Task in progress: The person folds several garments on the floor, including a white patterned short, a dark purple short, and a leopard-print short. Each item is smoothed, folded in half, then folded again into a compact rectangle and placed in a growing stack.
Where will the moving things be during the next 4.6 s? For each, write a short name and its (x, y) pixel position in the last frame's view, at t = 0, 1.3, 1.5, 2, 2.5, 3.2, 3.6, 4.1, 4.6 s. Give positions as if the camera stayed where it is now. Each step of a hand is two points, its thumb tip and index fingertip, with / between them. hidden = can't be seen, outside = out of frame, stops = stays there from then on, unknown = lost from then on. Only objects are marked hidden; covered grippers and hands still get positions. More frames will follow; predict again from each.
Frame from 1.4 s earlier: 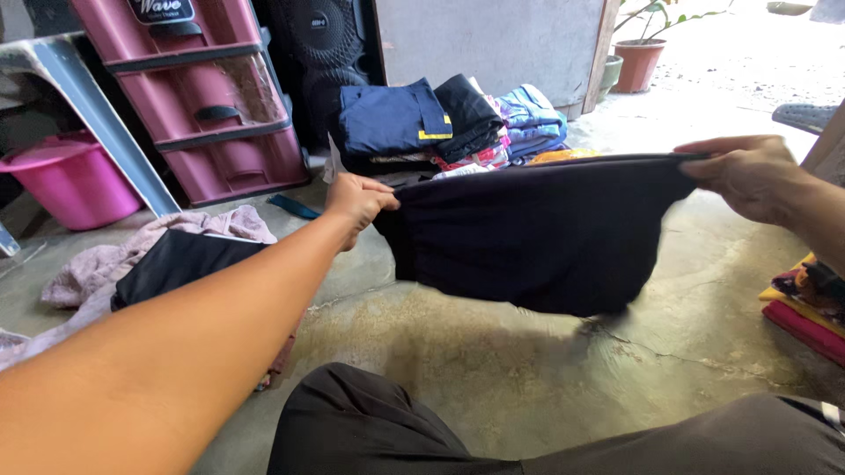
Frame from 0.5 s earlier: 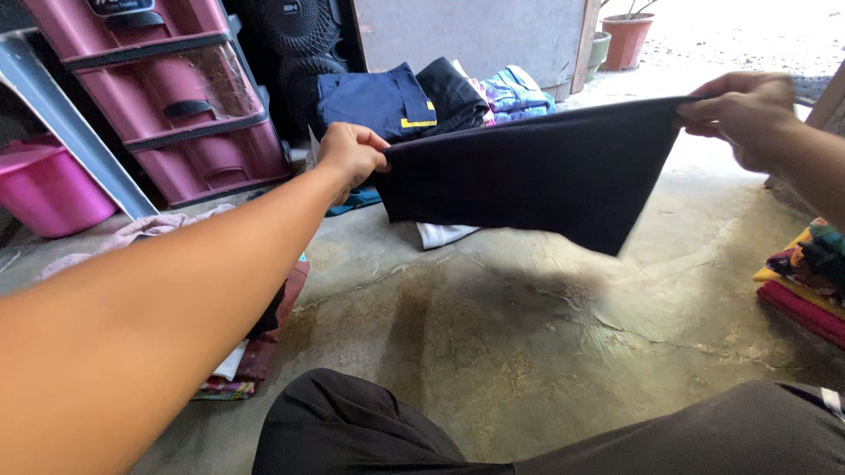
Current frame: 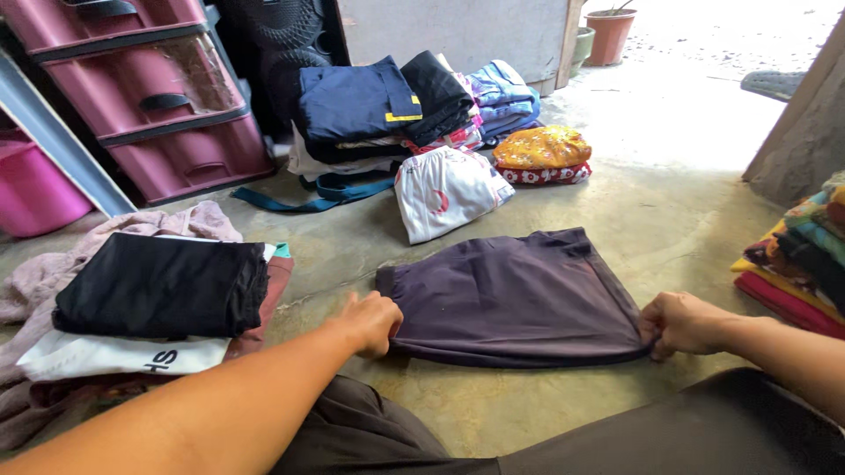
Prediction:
dark purple shorts: (508, 301) (526, 311) (528, 311) (528, 310) (531, 316) (538, 322) (498, 309) (504, 313) (486, 320)
left hand: (374, 343)/(388, 339) (450, 320)/(419, 279) (470, 318)/(437, 258) (505, 356)/(476, 286) (502, 357)/(475, 288) (539, 343)/(528, 304) (610, 405)/(618, 369) (598, 330)/(595, 333) (526, 322)/(529, 337)
right hand: (661, 357)/(656, 342) (605, 270)/(608, 264) (605, 250)/(599, 241) (564, 253)/(556, 239) (577, 289)/(570, 284) (599, 287)/(607, 271) (601, 303)/(612, 283) (608, 267)/(610, 245) (516, 279)/(529, 261)

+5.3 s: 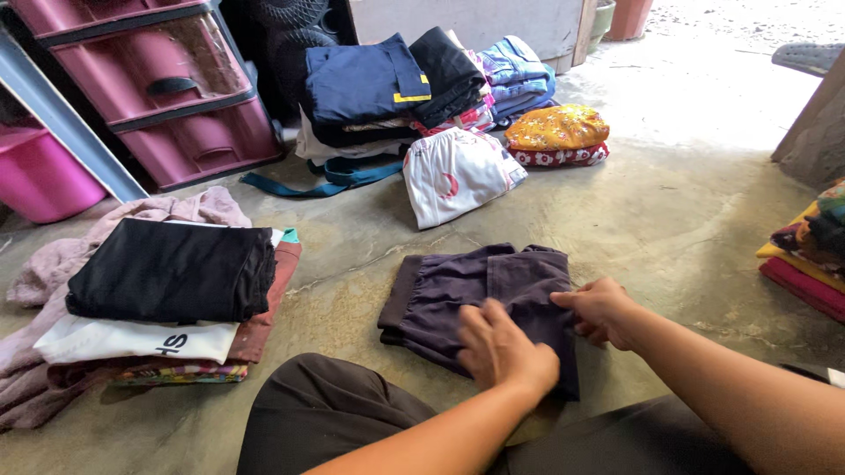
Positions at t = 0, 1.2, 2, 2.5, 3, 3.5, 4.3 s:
dark purple shorts: (482, 297) (449, 304) (491, 317) (490, 316) (503, 314) stops
left hand: (536, 350)/(491, 314) (434, 340)/(431, 347) (417, 292)/(413, 300) (410, 297)/(413, 307) (500, 346)/(453, 288) (497, 351)/(454, 291) (498, 354)/(465, 291)
right hand: (553, 296)/(570, 308) (478, 243)/(477, 231) (559, 263)/(558, 272) (553, 258)/(558, 271) (575, 270)/(583, 271) (557, 259)/(562, 263) (524, 293)/(523, 305)

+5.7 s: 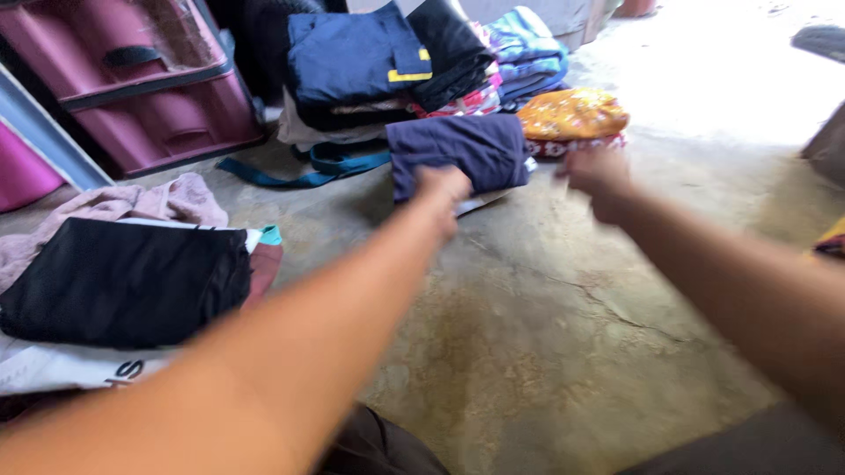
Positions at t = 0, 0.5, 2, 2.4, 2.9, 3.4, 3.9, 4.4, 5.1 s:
leopard-print shorts: hidden outside (559, 302) (530, 406) (502, 341) (498, 333) (471, 301) (499, 396) (540, 401)
left hand: (457, 172)/(441, 177) (735, 201)/(697, 185) (522, 224)/(575, 248) (476, 189)/(537, 241) (462, 246)/(448, 246) (382, 217)/(383, 213) (306, 143)/(324, 153) (491, 179)/(490, 193) (534, 175)/(534, 192)
right hand: (558, 162)/(556, 164) (742, 208)/(764, 189) (566, 284)/(572, 265) (518, 266)/(511, 278) (565, 220)/(559, 227) (612, 211)/(606, 216) (584, 195)/(593, 209) (529, 201)/(514, 201) (547, 158)/(535, 165)

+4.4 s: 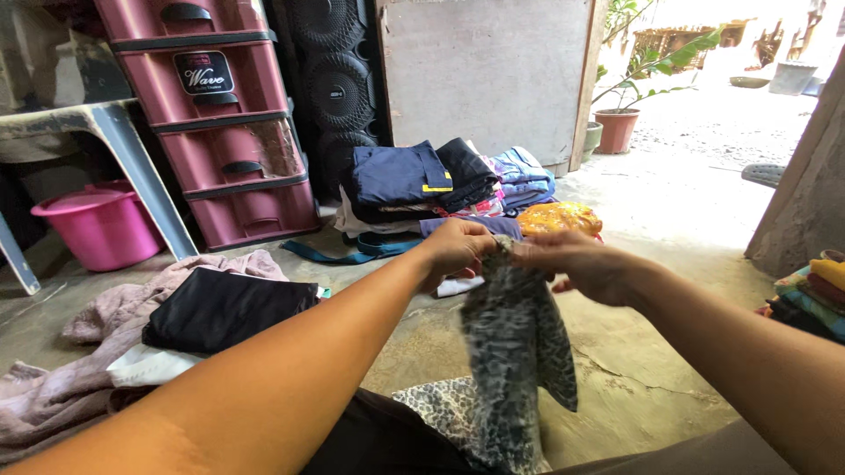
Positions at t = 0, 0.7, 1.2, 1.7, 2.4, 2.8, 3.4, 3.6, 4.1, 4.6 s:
leopard-print shorts: (504, 363) (526, 351) (503, 330) (530, 329) (532, 292) (536, 350) (531, 375) stops
left hand: (498, 245)/(497, 255) (522, 239)/(523, 251) (435, 218)/(440, 207) (441, 257)/(446, 240) (436, 344)/(459, 327) (462, 394)/(466, 382) (466, 358)/(443, 347) (454, 373)/(439, 353) (452, 369)/(441, 360) (449, 366)/(437, 362)
right hand: (519, 253)/(512, 257) (527, 229)/(522, 234) (584, 311)/(588, 314) (620, 312)/(619, 312) (650, 372)/(623, 352) (608, 417)/(604, 401) (602, 358)/(615, 353) (615, 342)/(613, 336) (594, 363)/(598, 357) (587, 367)/(593, 368)

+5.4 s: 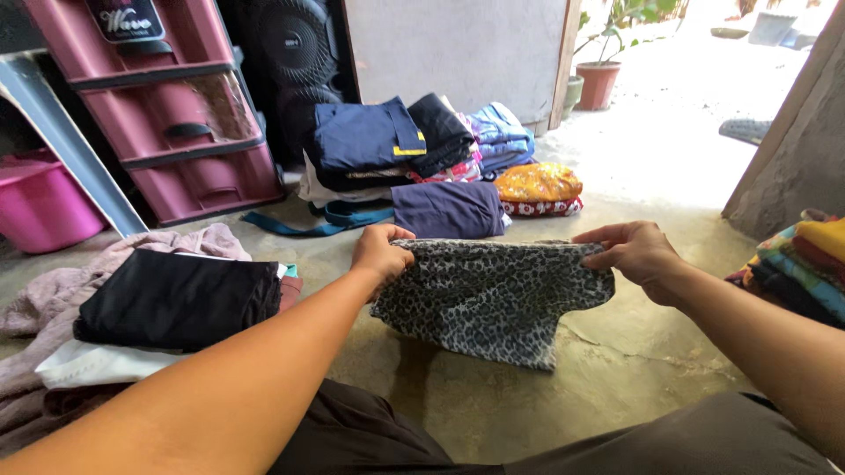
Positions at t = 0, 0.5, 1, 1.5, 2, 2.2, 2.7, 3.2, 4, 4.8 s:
leopard-print shorts: (488, 293) (501, 263) (514, 231) (509, 327) (511, 333) (513, 332) (512, 343) (509, 344) (504, 345) (502, 340)
left hand: (411, 260)/(411, 241) (403, 205)/(405, 209) (412, 224)/(417, 208) (422, 349)/(431, 342) (433, 359)/(431, 355) (456, 341)/(456, 329) (416, 317)/(393, 303) (417, 324)/(398, 324) (408, 317)/(398, 314) (465, 341)/(440, 306)
right hand: (588, 264)/(577, 248) (615, 194)/(605, 203) (635, 202)/(631, 196) (625, 348)/(628, 345) (622, 369)/(633, 360) (598, 345)/(607, 344) (575, 308)/(581, 312) (558, 305)/(567, 312) (542, 290)/(545, 277) (532, 307)/(538, 283)

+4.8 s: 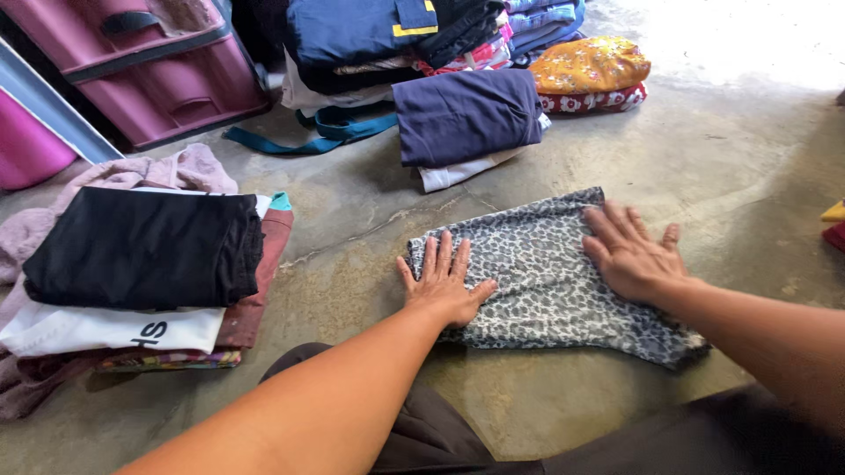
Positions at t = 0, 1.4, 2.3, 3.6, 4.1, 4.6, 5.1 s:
leopard-print shorts: (539, 280) (539, 283) (528, 269) (505, 256) stops
left hand: (492, 283)/(462, 238) (511, 328)/(490, 263) (539, 350)/(563, 314) (561, 334)/(559, 330) (560, 346)/(557, 266) (552, 330)/(550, 324) (555, 324)/(545, 320)
right hand: (581, 239)/(589, 206) (575, 290)/(570, 248) (656, 316)/(641, 311) (602, 355)/(594, 321) (609, 327)/(591, 316) (615, 312)/(617, 292) (614, 298)/(611, 288)

